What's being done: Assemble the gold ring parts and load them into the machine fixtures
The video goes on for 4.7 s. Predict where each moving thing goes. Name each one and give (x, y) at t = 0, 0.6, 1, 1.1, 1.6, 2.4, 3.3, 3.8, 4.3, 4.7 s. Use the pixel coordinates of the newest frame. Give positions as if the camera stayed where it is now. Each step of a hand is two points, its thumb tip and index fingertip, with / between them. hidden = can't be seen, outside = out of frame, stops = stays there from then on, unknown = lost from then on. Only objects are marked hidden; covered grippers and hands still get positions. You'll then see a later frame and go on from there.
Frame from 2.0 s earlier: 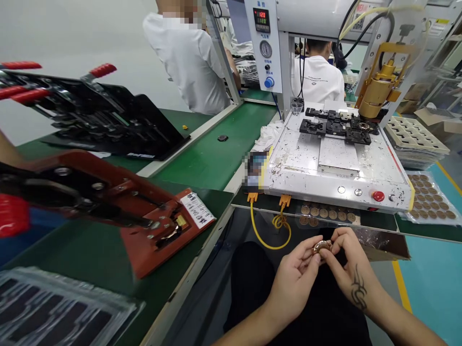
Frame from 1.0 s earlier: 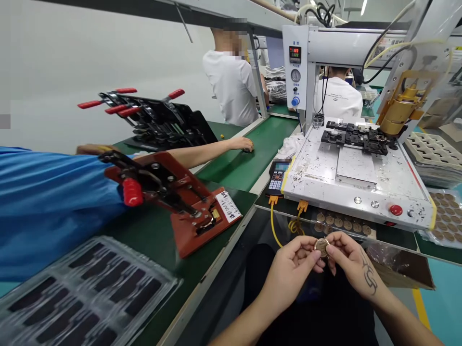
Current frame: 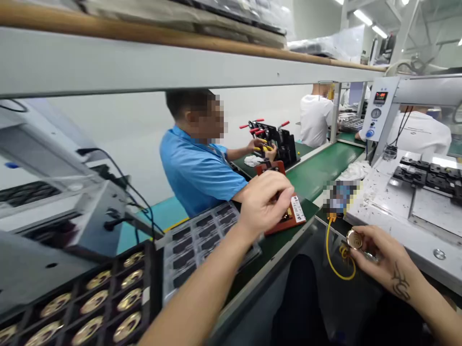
gold watch case ring: (354, 238) (305, 213) (293, 210) (293, 210) (279, 216) stops
gold watch case ring: (282, 215) (282, 215) (281, 214) (282, 212) (237, 216) (240, 235) (275, 249) (271, 266) (272, 275) (283, 263)
left hand: (297, 193)/(297, 204) (252, 155)/(254, 162) (284, 220)/(284, 217) (284, 219)/(284, 215) (236, 220)/(236, 215) (236, 237)/(237, 229) (264, 251)/(264, 246) (257, 276)/(258, 268) (259, 291)/(255, 283) (276, 280)/(268, 281)
right hand: (355, 250)/(351, 234) (306, 219)/(303, 211) (292, 217)/(291, 212) (292, 215)/(291, 211) (279, 213)/(284, 211) (269, 191)/(258, 191) (274, 246)/(272, 252) (269, 267)/(266, 273) (270, 281)/(267, 283) (276, 276)/(271, 277)

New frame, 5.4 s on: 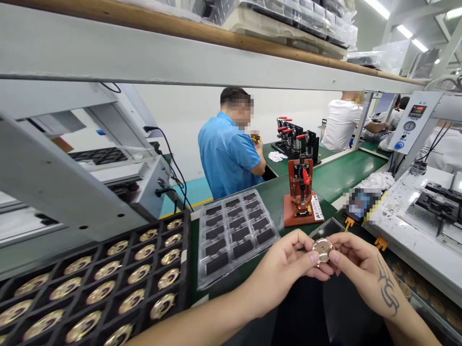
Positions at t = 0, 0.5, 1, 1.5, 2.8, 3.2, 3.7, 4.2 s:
gold watch case ring: (323, 250) (323, 252) (327, 248) (329, 253) (334, 264) stops
left hand: (326, 252)/(314, 255) (327, 258)/(316, 258) (330, 253)/(317, 255) (332, 255)/(320, 259) (335, 266)/(324, 269) (335, 266)/(325, 269) (336, 263)/(326, 269) (337, 262)/(327, 269)
right hand: (329, 252)/(323, 244) (330, 254)/(324, 248) (333, 250)/(326, 244) (335, 252)/(328, 248) (339, 266)/(332, 267) (340, 267)/(332, 266) (340, 267)/(332, 264) (343, 260)/(331, 263)

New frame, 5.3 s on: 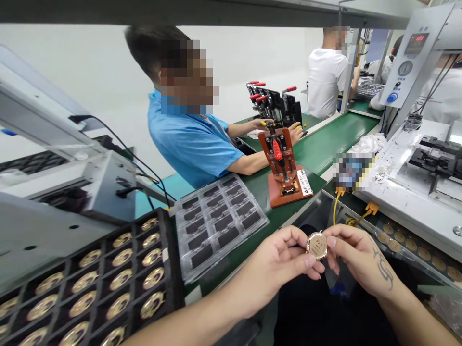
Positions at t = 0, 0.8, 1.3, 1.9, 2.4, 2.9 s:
right hand: (325, 239)/(319, 245) (327, 242)/(319, 246) (328, 242)/(321, 246) (328, 245)/(320, 244) (330, 246)/(320, 247) (322, 248)/(320, 253)

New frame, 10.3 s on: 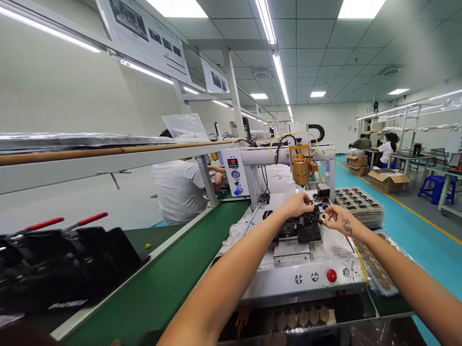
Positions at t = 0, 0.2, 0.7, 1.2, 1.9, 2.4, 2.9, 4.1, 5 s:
gold watch case ring: (324, 217) (315, 216) (313, 218) (306, 218) (306, 218) (306, 218) hidden hidden hidden
gold watch case ring: (310, 202) (292, 204) (268, 240) (283, 341) outside outside outside outside outside
left hand: (316, 207)/(312, 206) (300, 210)/(299, 207) (276, 248)/(279, 237) outside/(290, 336) outside outside outside outside outside
right hand: (322, 222)/(325, 216) (313, 217)/(316, 216) (311, 217)/(314, 216) (350, 286)/(357, 279) (351, 273)/(362, 268) (286, 341)/(280, 332) outside outside outside

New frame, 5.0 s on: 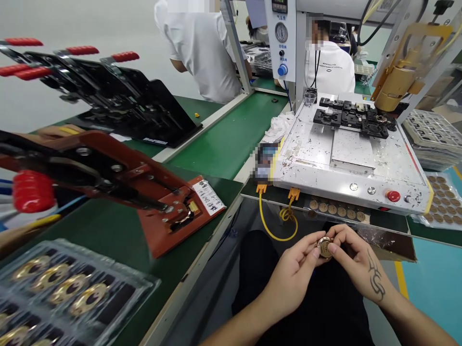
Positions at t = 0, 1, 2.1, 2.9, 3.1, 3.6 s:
gold watch case ring: (180, 219) (180, 219) (180, 219) (159, 224) (85, 261) outside
gold watch case ring: (326, 247) (301, 245) (152, 228) (144, 219) (138, 233) (43, 285)
round bronze disc: (326, 249) (301, 245) (152, 228) (144, 219) (138, 233) (43, 285)
red-handled toggle press lever: (33, 191) (33, 191) outside outside stops
left hand: (323, 249)/(328, 233) (304, 247)/(305, 246) unknown
right hand: (330, 243)/(334, 253) (305, 245)/(305, 230) (209, 215)/(206, 204) (183, 216)/(183, 212) (177, 225)/(163, 221) outside/(28, 121)

